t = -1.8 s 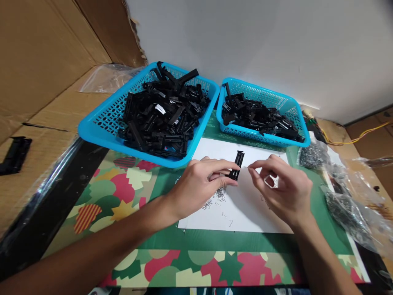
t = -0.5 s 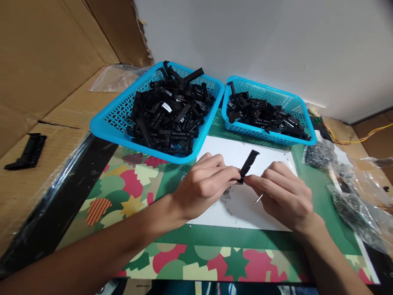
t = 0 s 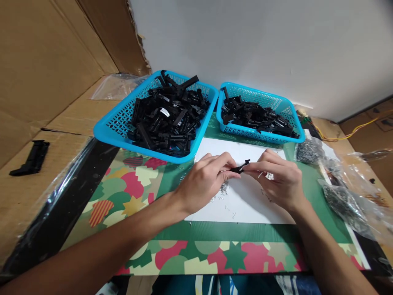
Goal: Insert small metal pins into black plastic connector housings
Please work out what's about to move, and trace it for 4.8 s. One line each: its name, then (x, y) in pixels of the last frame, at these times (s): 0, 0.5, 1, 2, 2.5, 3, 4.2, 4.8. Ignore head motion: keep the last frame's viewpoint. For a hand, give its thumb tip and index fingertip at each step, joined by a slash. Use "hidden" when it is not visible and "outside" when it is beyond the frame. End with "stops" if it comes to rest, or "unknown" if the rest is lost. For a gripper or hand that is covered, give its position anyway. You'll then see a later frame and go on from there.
black plastic connector housing: (239, 168) (236, 170) (231, 173) (238, 154) (251, 158) (242, 151) (236, 167) (236, 170)
thin metal rod tool: (260, 175) (257, 165) (253, 155) (288, 165) (286, 159) hidden (267, 157) (251, 165)
left hand: (236, 172)/(234, 171) (233, 174)/(233, 173) (233, 175)/(228, 181) (236, 164)/(237, 161) (238, 175)/(249, 175) (248, 167)/(242, 166) (238, 172)/(242, 166) (239, 176)/(242, 175)
right hand: (249, 168)/(243, 172) (250, 160)/(243, 163) (241, 160)/(241, 165) (284, 167)/(281, 170) (284, 166)/(286, 172) (243, 165)/(244, 167) (255, 154)/(256, 162) (245, 165)/(243, 169)

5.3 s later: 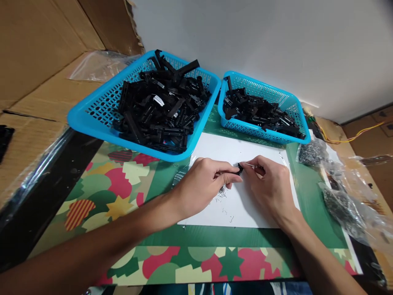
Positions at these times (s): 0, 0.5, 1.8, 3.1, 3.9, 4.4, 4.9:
black plastic connector housing: (236, 170) (237, 168) (245, 158) (234, 171) stops
thin metal rod tool: (252, 166) (256, 159) (264, 179) (260, 165) (253, 166) (260, 157) (262, 156)
left hand: (238, 175)/(241, 182) (237, 174)/(243, 176) (248, 168)/(241, 185) (238, 176)/(242, 179) stops
right hand: (244, 165)/(242, 169) (253, 159)/(245, 161) (248, 172)/(249, 177) (246, 166)/(248, 174) (243, 168)/(246, 177) (258, 160)/(250, 158) (247, 161)/(248, 162)

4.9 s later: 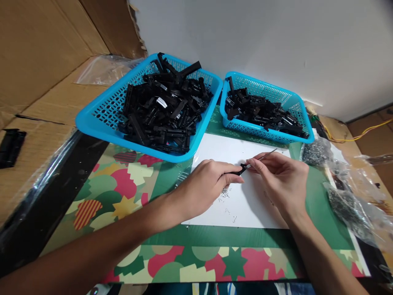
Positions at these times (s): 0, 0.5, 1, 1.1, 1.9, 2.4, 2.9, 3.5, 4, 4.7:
black plastic connector housing: (238, 171) (233, 161) (249, 163) (265, 134) (282, 112) stops
black plastic connector housing: hidden hidden hidden hidden (177, 95) (209, 133) (237, 175) (226, 170) (229, 171) (235, 164)
thin metal rod tool: (265, 156) (267, 164) (268, 174) (287, 147) (234, 214) (254, 197) (283, 165) (280, 175) (288, 183) (320, 174)
left hand: (239, 175)/(247, 180) (245, 165)/(248, 164) (244, 168)/(246, 161) (238, 169)/(252, 147) (174, 107)/(170, 108) (214, 128)/(216, 124) (251, 153)/(253, 157) (248, 166)/(243, 170) (257, 176)/(245, 164) (235, 175)/(252, 149)
right hand: (250, 160)/(251, 162) (257, 180)/(249, 182) (265, 162)/(257, 161) (276, 138)/(270, 136) (235, 219)/(231, 218) (252, 198)/(252, 205) (261, 165)/(257, 169) (247, 171)/(239, 172) (251, 172)/(245, 175) (269, 163)/(271, 166)

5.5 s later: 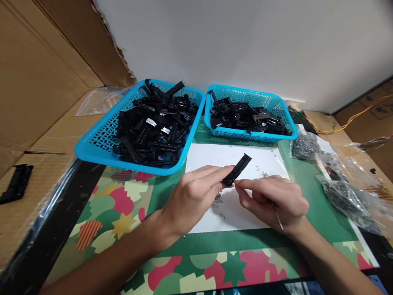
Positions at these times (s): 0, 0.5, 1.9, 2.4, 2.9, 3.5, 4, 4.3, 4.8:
black plastic connector housing: (236, 170) (236, 171) (222, 178) (228, 164) (234, 164) (232, 163) (233, 171) (232, 169) (229, 178)
thin metal rod tool: (278, 216) (269, 212) (239, 160) (275, 145) (286, 167) (268, 158) (253, 171) (251, 170) (245, 169)
left hand: (218, 180)/(244, 168) (222, 181)/(237, 172) (222, 179)/(226, 181) (225, 171)/(224, 168) (232, 170)/(232, 165) (233, 175)/(238, 169) (237, 180)/(241, 184) (234, 177)/(239, 181) (233, 184)/(234, 188)
right hand: (242, 187)/(235, 190) (238, 188)/(228, 188) (228, 169)/(228, 173) (273, 156)/(263, 154) (275, 168)/(273, 171) (259, 164)/(263, 167) (237, 181)/(241, 181) (240, 173)/(239, 177) (236, 171)/(246, 179)

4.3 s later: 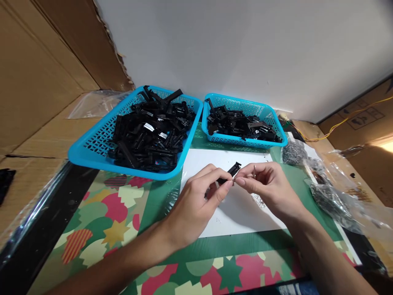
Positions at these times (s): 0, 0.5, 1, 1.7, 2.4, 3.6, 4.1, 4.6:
black plastic connector housing: (229, 174) (225, 183) (225, 183) (226, 182) (226, 175) hidden hidden hidden
thin metal rod tool: (247, 175) (241, 174) (240, 175) (249, 163) (249, 158) (225, 222) (220, 208) (243, 175)
left hand: (232, 182)/(236, 186) (230, 189)/(230, 193) (228, 188)/(230, 194) (224, 189)/(231, 189) (228, 177)/(234, 172) (168, 143)/(163, 145) (164, 137)/(159, 141) (154, 132)/(154, 135)
right hand: (237, 178)/(236, 182) (233, 176)/(242, 184) (233, 177)/(236, 185) (240, 162)/(239, 168) (248, 161)/(237, 161) (223, 220)/(219, 223) (225, 214)/(224, 221) (234, 178)/(236, 182)

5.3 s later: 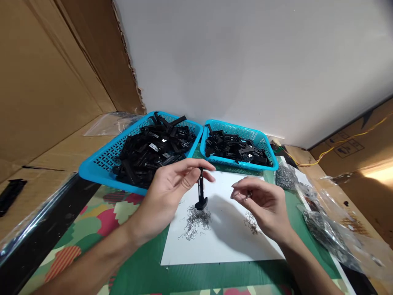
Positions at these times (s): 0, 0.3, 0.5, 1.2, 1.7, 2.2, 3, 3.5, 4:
black plastic connector housing: (201, 191) (207, 208) (208, 215) (205, 205) (223, 191) (223, 194) (228, 202) stops
thin metal rod tool: (247, 197) (248, 207) (246, 209) (244, 214) (253, 207) (238, 230) (236, 246) (232, 248) (236, 256)
left hand: (206, 169)/(213, 174) (214, 181)/(220, 186) (216, 187)/(223, 190) (222, 197)/(221, 207) (220, 189)/(229, 180) (218, 192)/(227, 186) (214, 195)/(213, 209) (218, 195)/(215, 206) (218, 198)/(217, 211)
right hand: (237, 194)/(234, 189) (233, 199)/(239, 192) (232, 201)/(238, 197) (227, 203)/(225, 204) (237, 196)/(238, 201) (231, 211)/(225, 216) (224, 218)/(221, 232) (226, 218)/(225, 233) (227, 226)/(224, 239)

